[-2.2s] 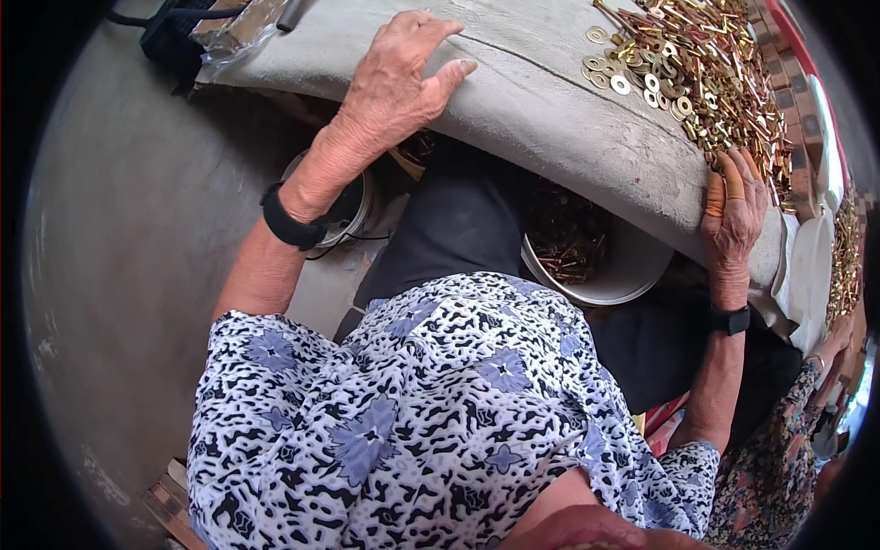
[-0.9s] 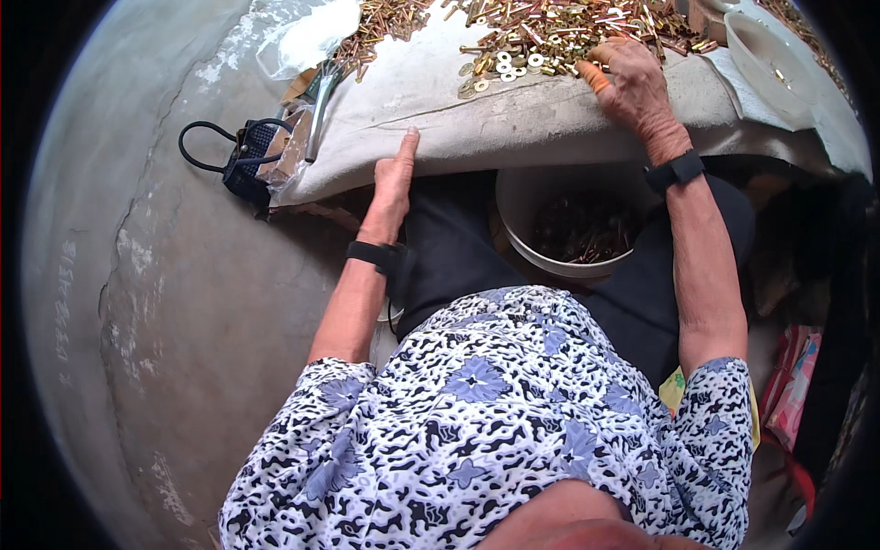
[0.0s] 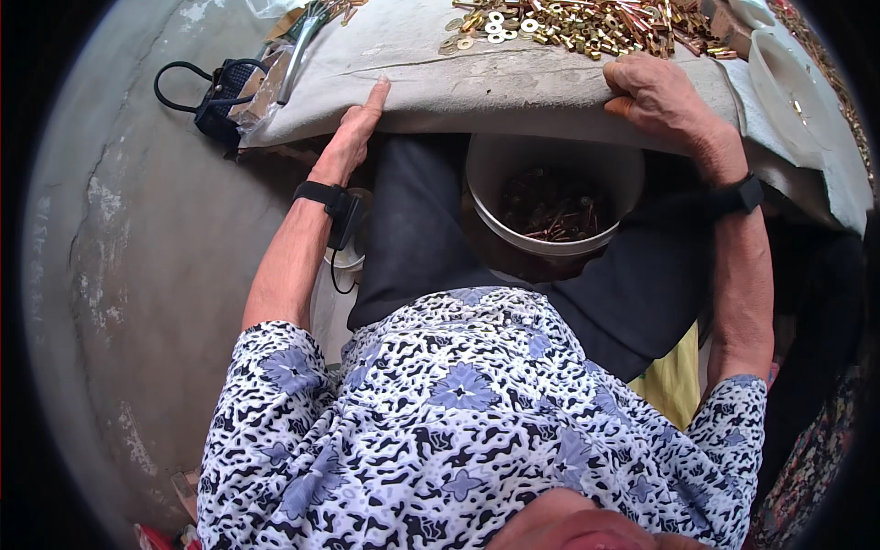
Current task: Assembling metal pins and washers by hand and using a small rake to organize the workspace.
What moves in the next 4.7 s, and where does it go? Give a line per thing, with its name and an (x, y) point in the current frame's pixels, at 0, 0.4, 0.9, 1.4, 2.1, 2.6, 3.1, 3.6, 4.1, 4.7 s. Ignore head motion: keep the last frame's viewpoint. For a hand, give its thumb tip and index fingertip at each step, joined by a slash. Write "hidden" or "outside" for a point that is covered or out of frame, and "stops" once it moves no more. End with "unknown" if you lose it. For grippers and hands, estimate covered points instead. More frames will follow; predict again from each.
small metal hand rake: (303, 41) (303, 41) (303, 41) (303, 41) (303, 41) (303, 41) (303, 41) (285, 26) (293, 17) (283, 24)
left hand: (384, 79)/(366, 116) (388, 81)/(375, 99) (404, 54)/(357, 97) (399, 40)/(376, 77) (405, 51)/(357, 98) (406, 63)/(356, 108) (396, 113)/(370, 135) (299, 73)/(280, 78) (314, 40)/(315, 65) (306, 69)/(303, 86)
right hand: (611, 103)/(627, 86) (632, 97)/(645, 79) (653, 73)/(673, 62) (661, 50)/(680, 36) (654, 68)/(674, 53) (656, 93)/(674, 78) (672, 64)/(688, 77) (691, 62)/(702, 73) (688, 54)/(697, 68) (730, 115)/(736, 126)

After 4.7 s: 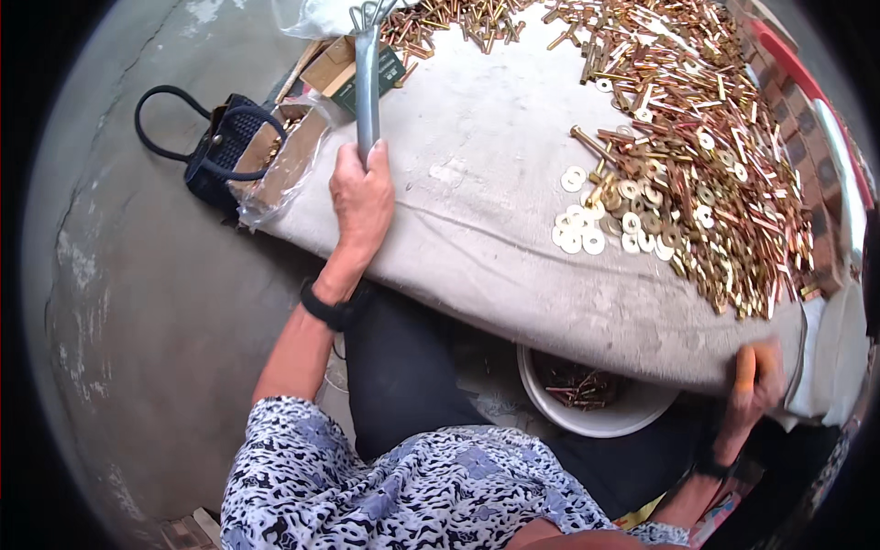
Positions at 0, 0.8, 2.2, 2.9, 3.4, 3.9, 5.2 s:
small metal hand rake: (367, 85) (436, 114) (500, 62) (521, 46) outside outside outside
white plastic bag: (323, 15) (323, 15) (323, 15) (377, 5) (357, 14) (324, 29) outside
open green cardboard box: (346, 74) (346, 74) (304, 65) (315, 71) stops
pile of long brass bolts: (454, 21) (454, 21) (454, 21) (454, 21) (454, 21) outside outside
left hand: (383, 147)/(375, 157) (431, 200)/(416, 195) (311, 88)/(309, 62) (357, 28)/(350, 33) (312, 33)/(289, 22) (343, 34)/(338, 20) (448, 9)/outside
right hand: (743, 348)/(742, 356) (724, 353)/(726, 359) (505, 93)/(522, 90) (544, 91)/(561, 77) (487, 14)/outside (495, 22)/(507, 15) (518, 29)/(531, 18)

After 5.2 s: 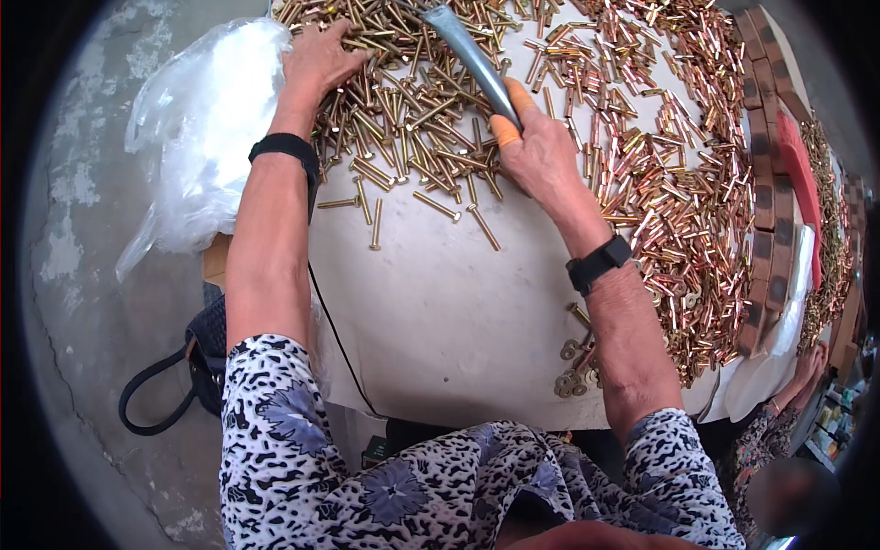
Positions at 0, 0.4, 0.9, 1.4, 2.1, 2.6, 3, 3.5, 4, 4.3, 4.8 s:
small metal hand rake: (467, 52) (527, 158) (609, 297) (420, 119) (468, 202) (561, 324) (592, 358) (467, 200) outside outside (391, 107)
pile of long brass bolts: (406, 89) (419, 83) (443, 134) (425, 136) (465, 176) (537, 264) (549, 286) stops
left hand: (372, 50)/(347, 19) (421, 102)/(408, 78) (453, 234)/(455, 217) (348, 114)/(297, 110) (412, 180)/(388, 149) (510, 317)/(493, 269) (525, 372)/(524, 334) (489, 223)/(491, 240) outside (372, 4)/(368, 16) (406, 144)/(398, 151)
right hand: (499, 129)/(509, 91) (552, 250)/(568, 204) (626, 385)/(644, 341) (462, 198)/(474, 146) (510, 285)/(519, 235) (595, 403)/(609, 361) (612, 436)/(624, 395) (589, 391)/(601, 355) (621, 384)/(624, 372) (623, 381)/(624, 373) (640, 371)/(642, 358)

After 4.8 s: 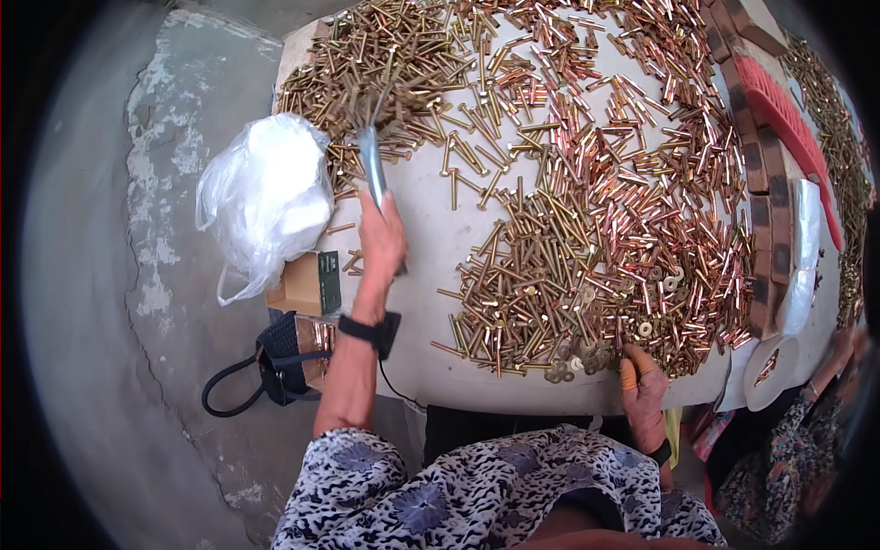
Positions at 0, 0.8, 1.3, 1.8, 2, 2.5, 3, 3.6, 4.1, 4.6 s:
small metal hand rake: (373, 168) (376, 72) (418, 176) (442, 326) (434, 354) (416, 132) (446, 89) (454, 287) (422, 347) (320, 123)
pile of long brass bolts: (520, 286) (520, 286) (512, 264) (497, 272) (497, 278) (498, 274) (498, 274) (509, 276) (499, 299) (499, 299)
left hand: (389, 194)/(387, 198) (385, 91)/(366, 77) (425, 209)/(404, 186) (455, 369)/(431, 336) (449, 407)/(428, 374) (424, 193)/(400, 155) (453, 115)/(436, 97) (458, 334)/(445, 298) (424, 399)/(404, 363) (324, 136)/(334, 140)
right hand: (626, 358)/(628, 346) (530, 332)/(526, 319) (595, 333)/(595, 316) (577, 380)/(578, 364) (565, 393)/(565, 377) (564, 402)/(564, 386) (614, 399)/(615, 390) (584, 386)/(585, 372) (564, 398)/(564, 384) (584, 388)/(585, 376)

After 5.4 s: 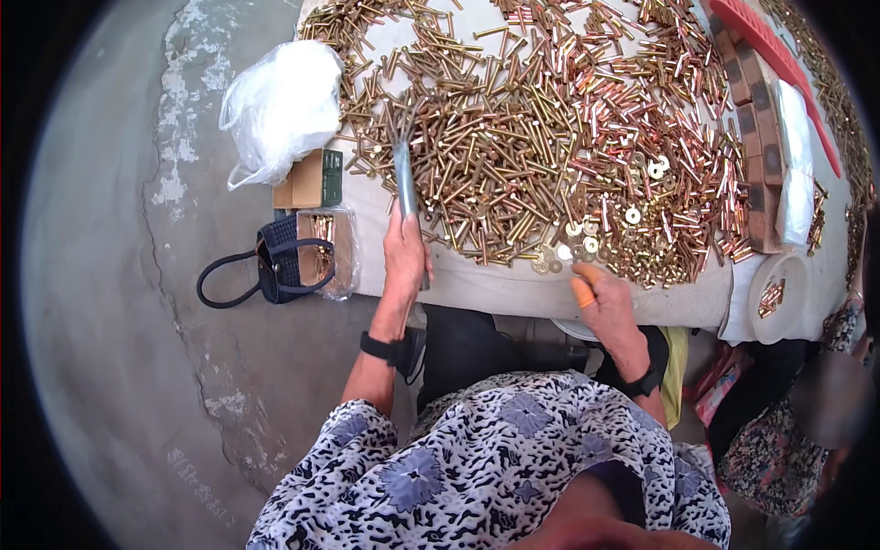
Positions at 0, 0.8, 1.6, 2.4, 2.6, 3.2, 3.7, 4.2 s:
small metal hand rake: (404, 179) (505, 190) outside outside outside outside (503, 79) (375, 94)
pile of long brass bolts: (474, 165) (515, 120) stops
left hand: (409, 213)/(410, 200) (509, 259)/(511, 258) outside outside outside (547, 5)/outside (503, 98)/(502, 103) outside
right hand: (577, 280)/(578, 267) (535, 296)/(536, 269) (688, 276)/(691, 266) (691, 267)/(690, 271) (689, 268)/(688, 271) stops

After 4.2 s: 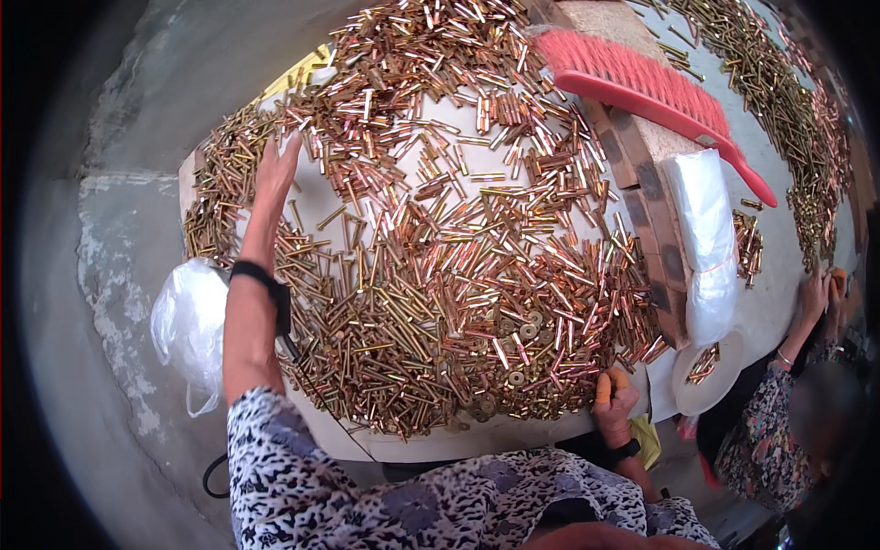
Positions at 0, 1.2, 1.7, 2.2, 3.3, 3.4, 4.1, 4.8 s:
small metal hand rake: (289, 344) (289, 344) (289, 344) (289, 344) (289, 344) (289, 344) (261, 291) (412, 260)
pile of copper-colored metal sleeves: (509, 268) (504, 279) (497, 264) (492, 269) (529, 307) (531, 305) (512, 304) (512, 304)
left hand: (300, 139)/(271, 139) (429, 282)/(429, 250) (366, 216)/(336, 193) (361, 216)/(334, 194) (513, 282)/(493, 236) (516, 288)/(498, 240) (271, 294)/(262, 304) (475, 219)/(496, 221)
right hand: (603, 375)/(605, 372) (598, 349)/(611, 351) (517, 155)/(537, 104) (503, 181)/(506, 156) (538, 277)/(545, 251) (542, 285)/(548, 258) (601, 260)/(602, 253) (451, 331)/(459, 295)

